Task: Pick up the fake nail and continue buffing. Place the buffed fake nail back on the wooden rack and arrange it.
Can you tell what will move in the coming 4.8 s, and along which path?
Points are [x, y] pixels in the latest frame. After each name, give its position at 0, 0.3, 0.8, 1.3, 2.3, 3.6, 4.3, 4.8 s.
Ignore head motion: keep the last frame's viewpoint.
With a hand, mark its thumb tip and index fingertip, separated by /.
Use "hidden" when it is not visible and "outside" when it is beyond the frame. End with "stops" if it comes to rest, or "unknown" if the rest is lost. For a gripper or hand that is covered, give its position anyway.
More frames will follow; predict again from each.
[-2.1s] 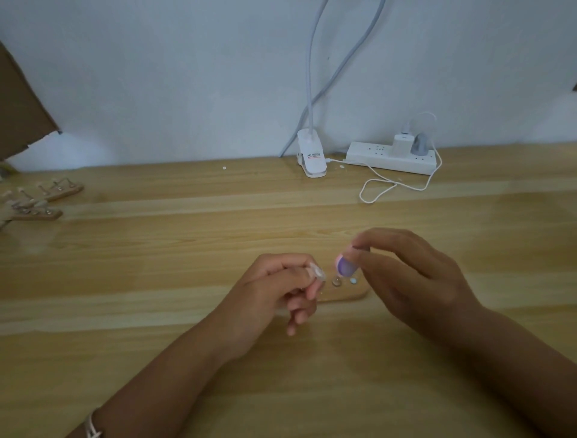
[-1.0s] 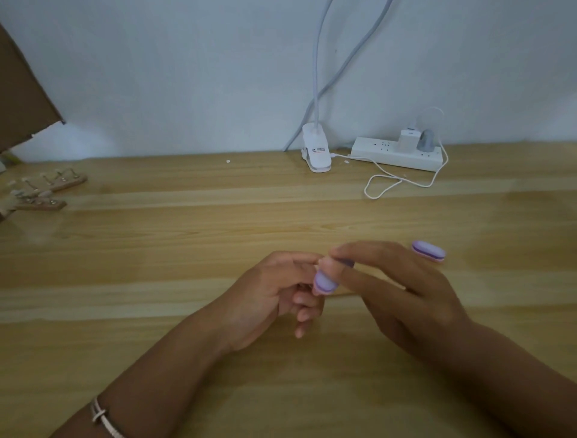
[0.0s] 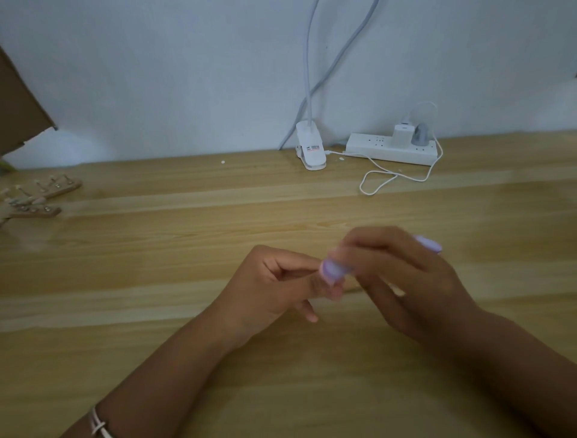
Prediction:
pink and purple nail buffer: [333, 270] [336, 273] [349, 256] [341, 269] [385, 236] [385, 236] hidden hidden
clear fake nail on metal holder: [331, 267] [332, 266] [332, 265] [326, 259] [336, 264] [483, 176] outside outside
wooden nail rack: [349, 284] [349, 284] [349, 284] [349, 284] [349, 284] [448, 176] outside outside
left hand: [328, 284]/[339, 278] [337, 279]/[340, 270] [331, 272]/[338, 266] [329, 270]/[340, 260] [334, 273]/[339, 266] [352, 230]/[345, 199] [557, 199]/[538, 193] [547, 191]/[536, 189]
right hand: [361, 253]/[333, 244] [370, 252]/[331, 254] [373, 249]/[342, 244] [363, 255]/[340, 250] [353, 258]/[347, 231] [470, 204]/[481, 184] outside [563, 172]/outside

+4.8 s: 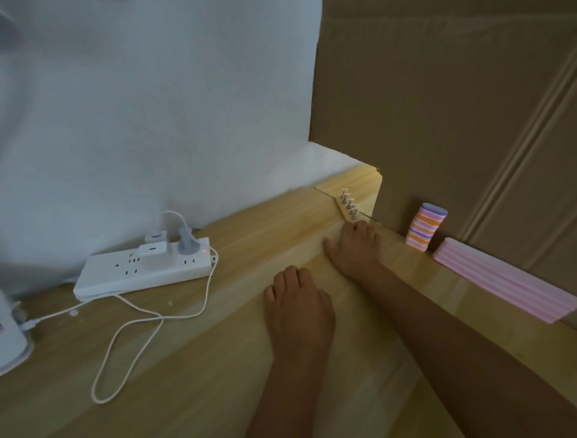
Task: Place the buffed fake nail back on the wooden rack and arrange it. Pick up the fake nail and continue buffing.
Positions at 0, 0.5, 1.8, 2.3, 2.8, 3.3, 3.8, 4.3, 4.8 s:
clear fake nail on metal holder: [354, 214] [366, 192] hidden hidden hidden hidden hidden hidden hidden
wooden nail rack: [349, 208] [350, 192] hidden hidden hidden hidden hidden hidden hidden
right hand: [327, 236]/[346, 229] [332, 218]/[350, 215] unknown

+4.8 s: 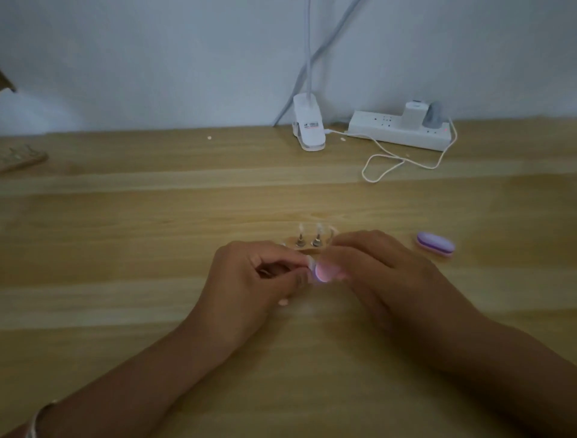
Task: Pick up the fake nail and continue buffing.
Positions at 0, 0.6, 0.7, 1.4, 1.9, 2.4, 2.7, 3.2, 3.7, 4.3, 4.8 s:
pink and purple nail buffer: [325, 272] [319, 270] [324, 265] [312, 273] [325, 256] [320, 264] [318, 264] [316, 266] [319, 262] [315, 261] [322, 257]
clear fake nail on metal holder: [310, 263] [309, 258] [310, 259] [309, 259] [311, 262] hidden hidden hidden hidden hidden [316, 274]
left hand: [311, 275]/[317, 264] [306, 272]/[317, 262] [310, 271]/[318, 264] [317, 274]/[321, 264] [313, 269]/[320, 266] [315, 270]/[321, 267] [316, 271]/[322, 267] [319, 271]/[324, 268] [318, 272]/[330, 268] [315, 272]/[327, 271] [316, 274]/[330, 265]
right hand: [348, 281]/[322, 269] [338, 273]/[321, 266] [341, 264]/[324, 260] [329, 266]/[315, 263] [342, 259]/[328, 256] [337, 262]/[322, 261] [335, 264]/[321, 263] [332, 269]/[318, 265] [334, 267]/[322, 258] [330, 267]/[317, 256] [333, 264]/[321, 254]

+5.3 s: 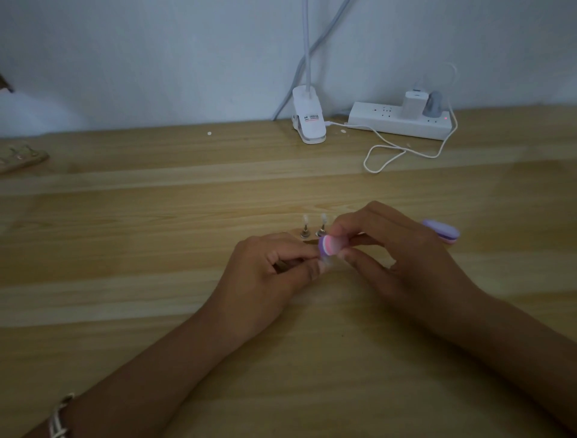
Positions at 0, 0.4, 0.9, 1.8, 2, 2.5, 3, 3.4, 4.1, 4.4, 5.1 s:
pink and purple nail buffer: [332, 245] [319, 252] [329, 246] [331, 252] [347, 231] [330, 253] [334, 254] [320, 270] [330, 255] [327, 256] [324, 256]
clear fake nail on metal holder: [326, 262] [325, 269] [328, 266] [330, 270] [324, 258] hidden hidden hidden [316, 245] [317, 241] hidden
left hand: [327, 263]/[338, 257] [322, 263]/[337, 265] [325, 265]/[335, 259] [327, 269]/[338, 264] [317, 261]/[329, 253] [322, 258]/[335, 245] [322, 261]/[335, 248] [325, 260]/[337, 247] [313, 253]/[328, 242] [319, 248]/[332, 241] [318, 247]/[338, 251]
right hand: [345, 251]/[332, 241] [337, 251]/[323, 242] [346, 250]/[335, 243] [347, 251]/[335, 244] [361, 240]/[346, 230] [354, 243]/[331, 244] [356, 247]/[332, 248] [343, 261]/[318, 257] [351, 244]/[330, 248] stops

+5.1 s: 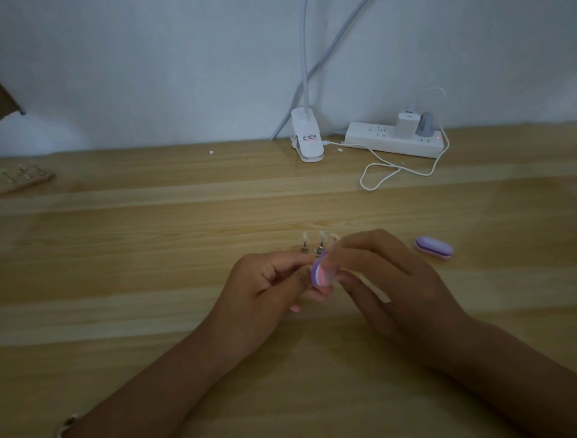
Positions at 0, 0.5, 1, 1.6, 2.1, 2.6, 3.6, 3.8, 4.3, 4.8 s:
pink and purple nail buffer: [323, 274] [322, 275] [350, 243] [337, 265] [321, 283] [334, 263] [321, 278] [346, 251] [315, 282] [331, 267]
clear fake nail on metal holder: hidden hidden [322, 265] [322, 268] hidden hidden hidden [323, 269] [322, 273] [321, 277]
left hand: [317, 265]/[336, 269] [315, 268]/[336, 272] [317, 267]/[330, 276] [318, 271]/[332, 284] [318, 274]/[332, 289] [324, 278]/[337, 276] [332, 279]/[334, 267] [322, 273]/[330, 268] [326, 280]/[330, 270] [327, 274]/[335, 261]
right hand: [346, 259]/[329, 262] [345, 257]/[328, 262] [367, 243]/[354, 240] [356, 254]/[342, 258] [334, 274]/[314, 278] [354, 255]/[336, 244] [342, 266]/[321, 255] [366, 249]/[345, 244] [341, 276]/[315, 268] [353, 260]/[331, 255]

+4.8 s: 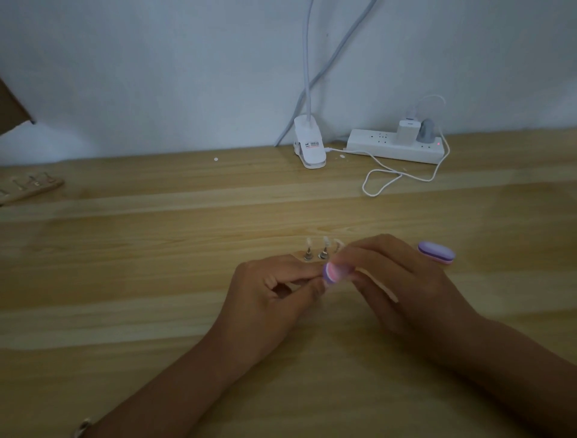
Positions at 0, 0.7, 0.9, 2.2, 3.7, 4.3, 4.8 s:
pink and purple nail buffer: [335, 272] [316, 290] [337, 271] [335, 263] [363, 287] [374, 299] [375, 298]
clear fake nail on metal holder: [325, 282] [327, 281] [327, 280] [324, 269] [321, 269] [326, 280] [325, 281]
left hand: [332, 279]/[339, 266] [330, 281]/[340, 268] [334, 277]/[339, 268] [323, 273]/[335, 268] [324, 272]/[322, 263] [334, 282]/[333, 269] [332, 283]/[333, 265]
right hand: [356, 265]/[335, 260] [344, 277]/[319, 272] [362, 262]/[340, 254] [357, 258]/[340, 250] [342, 279]/[331, 261] [342, 272]/[334, 264] [340, 275]/[329, 269]

